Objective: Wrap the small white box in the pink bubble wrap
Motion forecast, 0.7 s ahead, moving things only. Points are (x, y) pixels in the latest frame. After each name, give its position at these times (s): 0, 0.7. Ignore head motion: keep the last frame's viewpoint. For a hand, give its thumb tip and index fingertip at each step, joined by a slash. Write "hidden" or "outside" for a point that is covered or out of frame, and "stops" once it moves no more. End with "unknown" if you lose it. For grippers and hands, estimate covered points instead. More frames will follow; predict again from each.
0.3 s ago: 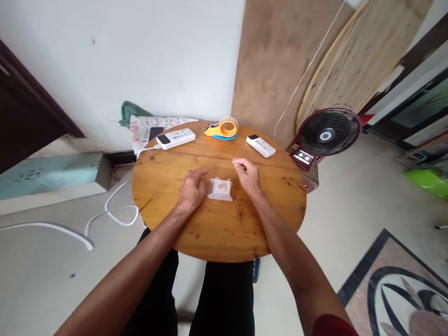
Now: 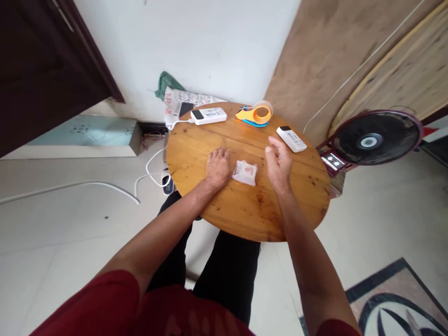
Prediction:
right hand: (270, 148)/(269, 139) (158, 255)/(153, 248)

